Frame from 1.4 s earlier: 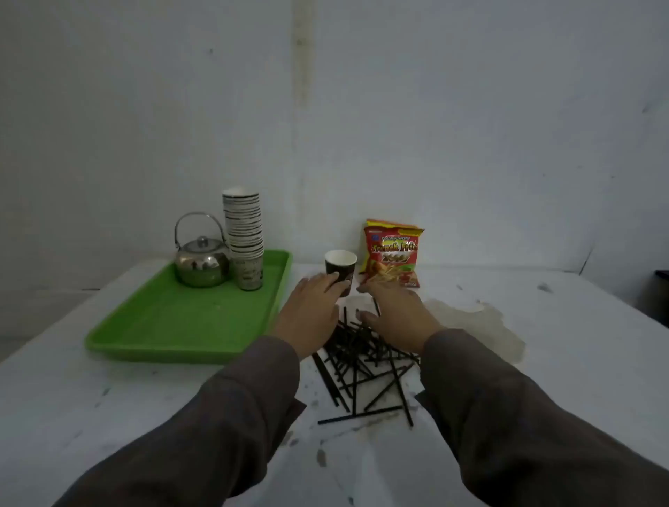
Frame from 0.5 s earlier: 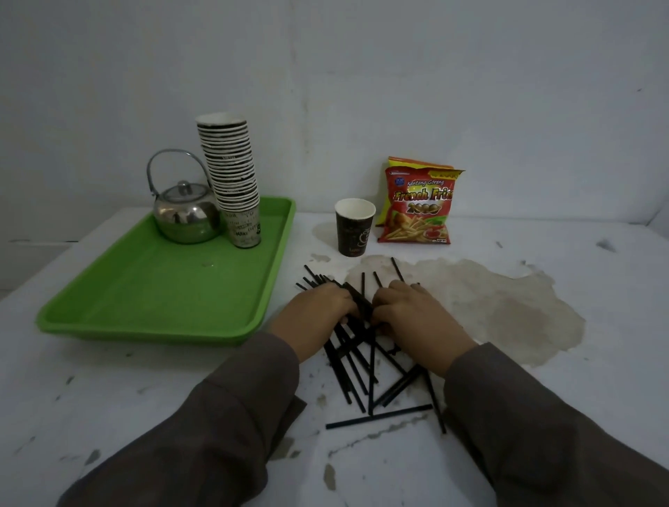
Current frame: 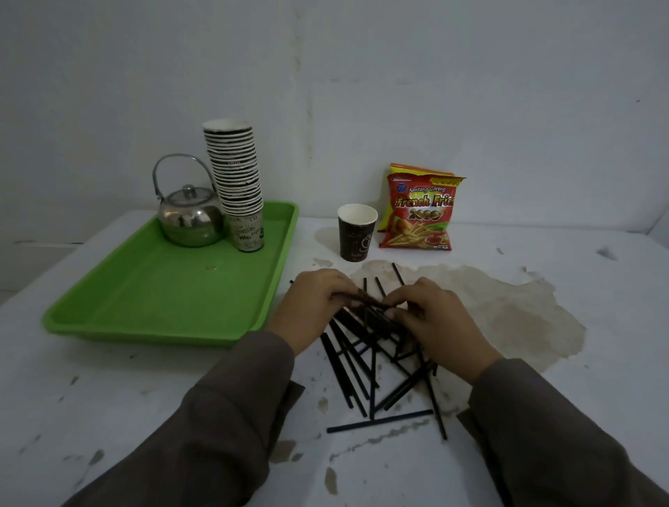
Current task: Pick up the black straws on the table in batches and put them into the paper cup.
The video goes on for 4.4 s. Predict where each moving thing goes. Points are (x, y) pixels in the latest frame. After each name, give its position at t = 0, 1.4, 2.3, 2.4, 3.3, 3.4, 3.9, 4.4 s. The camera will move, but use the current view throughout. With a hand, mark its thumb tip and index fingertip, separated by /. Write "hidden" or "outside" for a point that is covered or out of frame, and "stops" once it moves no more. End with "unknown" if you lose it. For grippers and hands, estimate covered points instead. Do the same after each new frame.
bunch of black straws: (371, 302) (358, 200) (358, 212) (358, 212) (358, 212) (358, 212) (358, 212) hidden
bunch of black straws: hidden hidden (414, 319) (417, 320) (410, 290) (415, 291) (434, 287) (398, 250)
bunch of black straws: hidden hidden hidden hidden hidden hidden (377, 314) (360, 237)
left hand: (351, 301)/(364, 291) (360, 209)/(353, 200) (389, 328)/(395, 323) (399, 335)/(403, 328) (384, 321)/(382, 314) (392, 333)/(382, 319) (376, 320)/(376, 312) (364, 239)/(369, 228)
right hand: (387, 309)/(378, 305) (359, 212)/(357, 212) (421, 326)/(401, 319) (422, 332)/(396, 320) (405, 284)/(403, 281) (412, 283)/(410, 278) (433, 273)/(433, 274) (392, 238)/(396, 237)

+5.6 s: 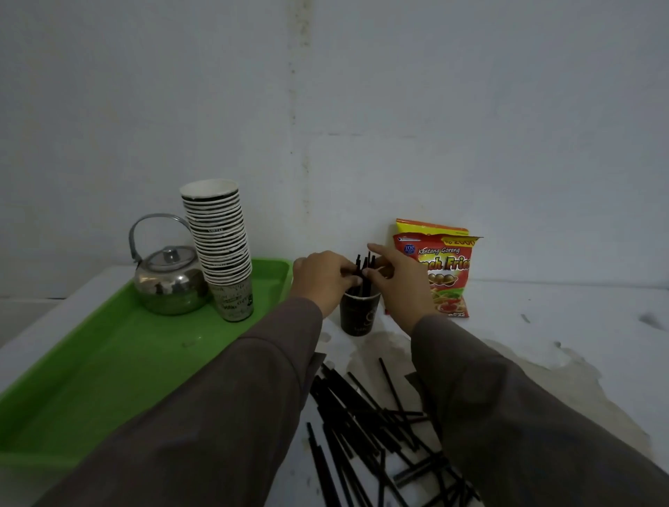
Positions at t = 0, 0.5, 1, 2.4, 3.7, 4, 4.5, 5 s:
bunch of black straws: hidden hidden hidden (408, 455) (405, 266) (385, 246) (374, 268) hidden
bunch of black straws: hidden hidden hidden outside (352, 260) (356, 245) (352, 257) hidden
left hand: (361, 276)/(358, 269) (351, 327)/(366, 315) (338, 464)/(379, 462) (377, 503)/(388, 488) (357, 254)/(361, 211) (360, 230)/(363, 195) (357, 246)/(360, 218) (350, 254)/(354, 241)
right hand: (370, 268)/(370, 239) (389, 309)/(382, 296) (413, 462)/(388, 438) (415, 470)/(407, 456) (418, 232)/(420, 216) (394, 215)/(398, 203) (374, 249)/(374, 239) (379, 250)/(373, 243)

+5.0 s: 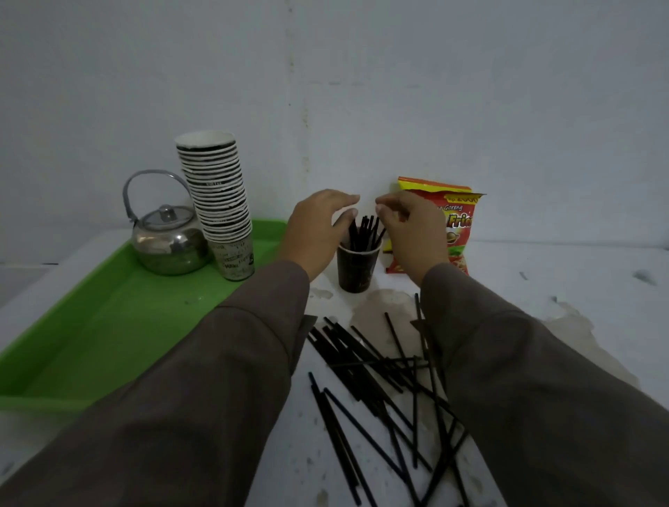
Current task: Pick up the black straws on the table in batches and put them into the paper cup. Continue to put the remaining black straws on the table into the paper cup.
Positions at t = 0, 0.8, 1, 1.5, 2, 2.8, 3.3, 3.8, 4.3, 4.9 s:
bunch of black straws: hidden hidden hidden (453, 453) (488, 410) (459, 399) (465, 410) (450, 407) (430, 332) (374, 200)
bunch of black straws: hidden hidden hidden outside (403, 476) (335, 439) (372, 396) (367, 397) (373, 303) (355, 203)
left hand: (353, 207)/(357, 195) (385, 461)/(392, 454) (381, 458)/(388, 453) outside (400, 484)/(400, 486) (352, 429)/(362, 432) (389, 395)/(395, 356) (376, 408)/(372, 395) (381, 292)/(396, 283) (360, 198)/(359, 191)
right hand: (383, 203)/(377, 197) (417, 477)/(407, 478) (428, 499)/(406, 490) (441, 448)/(442, 441) (457, 374)/(462, 365) (441, 371)/(444, 382) (441, 375)/(442, 383) (431, 382)/(433, 379) (426, 320)/(433, 324) (370, 198)/(376, 163)

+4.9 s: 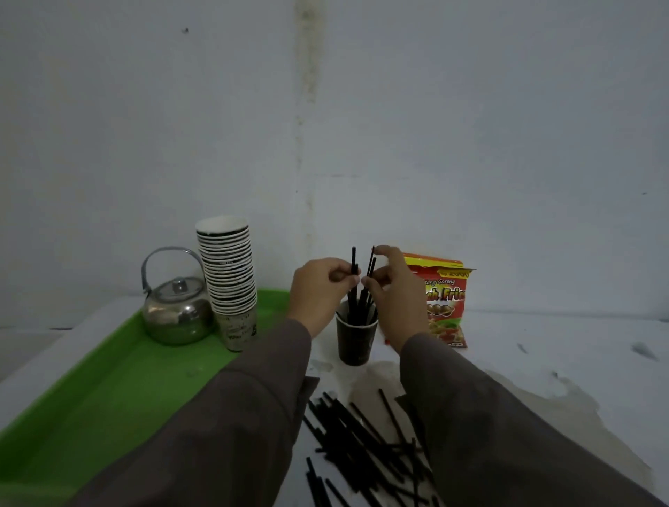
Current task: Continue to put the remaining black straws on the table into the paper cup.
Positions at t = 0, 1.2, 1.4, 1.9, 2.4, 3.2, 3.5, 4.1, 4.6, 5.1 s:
bunch of black straws: hidden outside outside outside outside outside outside (429, 359) (380, 264) (362, 288)
bunch of black straws: outside outside outside outside outside outside outside (345, 341) (344, 249) (349, 284)
left hand: (358, 276)/(357, 269) (336, 502)/outside outside outside outside outside outside (349, 317)/(351, 292) (349, 236)/(346, 222) (354, 282)/(354, 271)
right hand: (366, 276)/(372, 246) outside outside outside outside outside (445, 501)/(426, 506) (427, 338)/(417, 339) (376, 254)/(376, 250) (363, 280)/(359, 258)

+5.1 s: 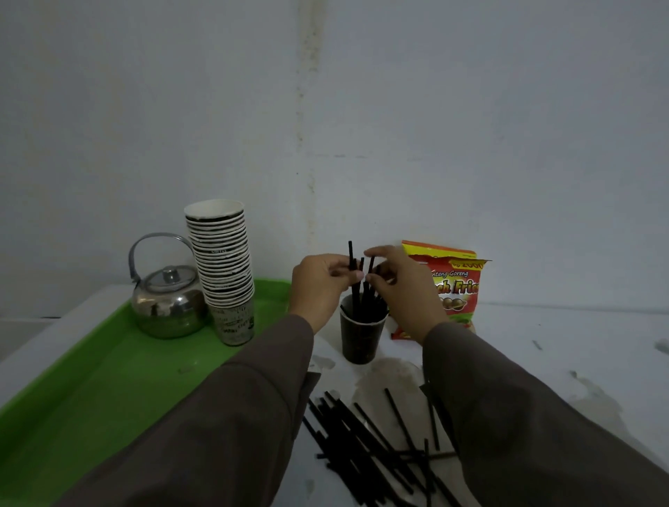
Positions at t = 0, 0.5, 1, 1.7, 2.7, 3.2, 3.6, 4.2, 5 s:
bunch of black straws: hidden hidden hidden (463, 504) (473, 505) (496, 477) (488, 477) (452, 487) (435, 477)
bunch of black straws: hidden hidden outside outside outside (394, 491) (360, 468) (351, 479) (348, 474)
left hand: (359, 273)/(360, 262) (349, 289)/(355, 274) (355, 333)/(369, 316) outside outside/(430, 486) (390, 477)/(403, 447) (363, 450)/(366, 428) (358, 445)/(361, 439) (356, 441)/(355, 427)
right hand: (370, 272)/(365, 248) (374, 281)/(366, 267) (418, 327)/(403, 309) (447, 493)/(448, 472) (467, 494)/(471, 495) (502, 488)/(476, 459) (477, 462)/(462, 462) (437, 486)/(429, 468) (455, 493)/(441, 486)

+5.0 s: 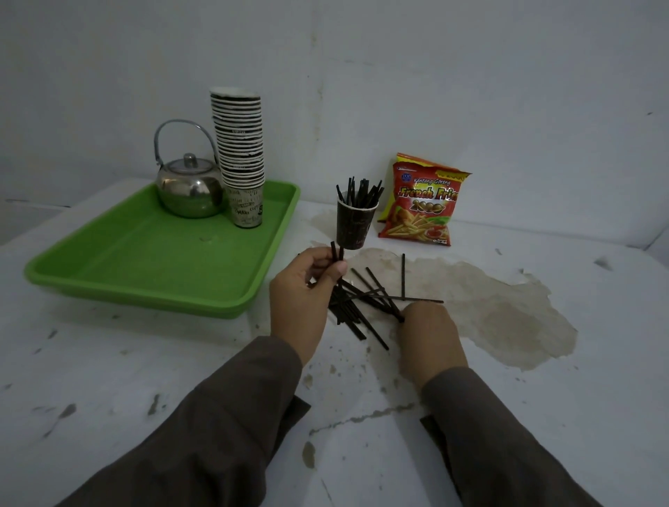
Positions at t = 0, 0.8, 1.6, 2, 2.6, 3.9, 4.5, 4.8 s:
bunch of black straws: (399, 316) (405, 255) (374, 172) (370, 179) hidden hidden hidden hidden
bunch of black straws: (338, 272) (349, 245) (352, 154) (358, 180) hidden hidden hidden hidden
bunch of black straws: hidden hidden hidden hidden hidden (383, 292) (404, 270) (407, 272)
bunch of black straws: hidden hidden hidden hidden hidden (337, 300) (341, 310) (358, 307)
left hand: (344, 261)/(345, 248) (353, 232)/(352, 211) (355, 147)/(357, 128) (357, 172)/(365, 168) (342, 167)/(356, 147) (310, 290)/(340, 273) (343, 309)/(348, 303) (351, 299)/(361, 295)
right hand: (412, 323)/(403, 323) (406, 234)/(382, 233) (365, 172)/(365, 171) (371, 176)/(373, 148) (392, 169)/(384, 156) (402, 301)/(378, 280) (399, 275)/(387, 272) (400, 279)/(398, 261)

